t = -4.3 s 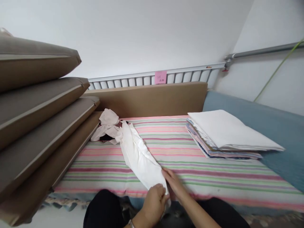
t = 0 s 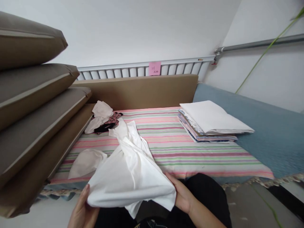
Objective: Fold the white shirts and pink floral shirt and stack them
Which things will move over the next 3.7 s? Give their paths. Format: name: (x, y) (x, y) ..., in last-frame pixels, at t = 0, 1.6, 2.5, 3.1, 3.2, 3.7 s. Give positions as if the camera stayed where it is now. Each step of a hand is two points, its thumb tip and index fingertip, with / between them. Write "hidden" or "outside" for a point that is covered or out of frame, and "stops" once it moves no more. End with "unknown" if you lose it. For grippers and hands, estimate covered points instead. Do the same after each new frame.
white long-sleeved shirt: (131, 174) (133, 156) (132, 135) (132, 146) (134, 146) (136, 149)
left hand: (93, 186)/(95, 177) (84, 130)/(83, 126) (98, 151)/(98, 149) (96, 168)/(96, 167) (99, 168)/(98, 167) unknown
right hand: (163, 173)/(155, 176) (172, 117)/(169, 121) (157, 144)/(157, 147) (165, 149)/(163, 151) (165, 150)/(163, 151) (157, 158)/(156, 159)

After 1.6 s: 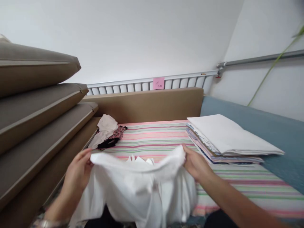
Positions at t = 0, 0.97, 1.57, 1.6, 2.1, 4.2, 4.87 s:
white long-sleeved shirt: (140, 187) (138, 154) (138, 167) (140, 167) (142, 170) (143, 163) (140, 161)
left hand: (88, 151)/(87, 146) (100, 171)/(100, 169) (97, 193)/(97, 193) (100, 194)/(100, 193) unknown
right hand: (184, 138)/(180, 142) (166, 166)/(167, 169) (176, 174)/(174, 175) (176, 174)/(173, 175) (168, 184)/(166, 185) (178, 145)/(177, 146) unknown

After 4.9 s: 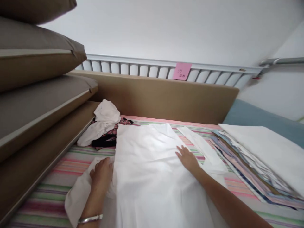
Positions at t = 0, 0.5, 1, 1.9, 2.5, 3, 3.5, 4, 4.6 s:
white long-sleeved shirt: (152, 177) (148, 177) (144, 183) (147, 159) (144, 156) (146, 155) (144, 153) stops
pink floral shirt with black trim: (111, 134) (111, 134) (111, 134) (111, 134) (111, 134) (111, 134) (103, 139) (106, 128) (111, 133)
left hand: (109, 163)/(109, 158) (88, 168)/(90, 170) (98, 168)/(100, 162) (127, 169)/(128, 158) (133, 174)/(132, 160) (138, 178)/(134, 164) (138, 178)/(134, 163) (134, 172)/(135, 159) (132, 176)/(131, 164)

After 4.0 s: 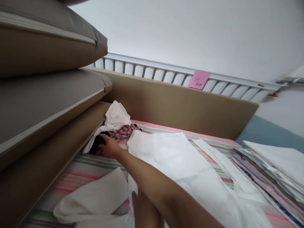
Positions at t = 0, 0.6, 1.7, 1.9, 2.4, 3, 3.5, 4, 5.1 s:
white long-sleeved shirt: (166, 171) (166, 171) (166, 171) (166, 171) outside (185, 226) (177, 219) (177, 221) (165, 194)
left hand: (156, 198)/(153, 178) (151, 201)/(147, 183) outside outside outside outside outside outside (164, 221)/(156, 197)
right hand: (101, 144)/(100, 134) (143, 152)/(142, 144) outside outside outside outside outside outside outside/(226, 208)

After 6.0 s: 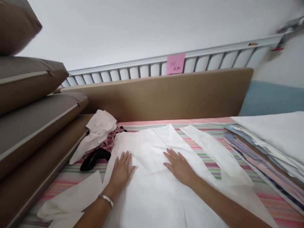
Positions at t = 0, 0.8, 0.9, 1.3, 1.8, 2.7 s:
white long-sleeved shirt: (150, 181) (150, 181) (150, 181) (150, 181) (150, 181) (153, 192)
left hand: (133, 166)/(131, 155) (127, 141)/(124, 137) (127, 141)/(124, 137) (139, 177)/(140, 163) outside/(185, 213) outside/(188, 216)
right hand: (168, 163)/(167, 153) (165, 136)/(166, 131) (165, 135)/(167, 131) (176, 190)/(169, 172) outside (249, 193)/(246, 190)

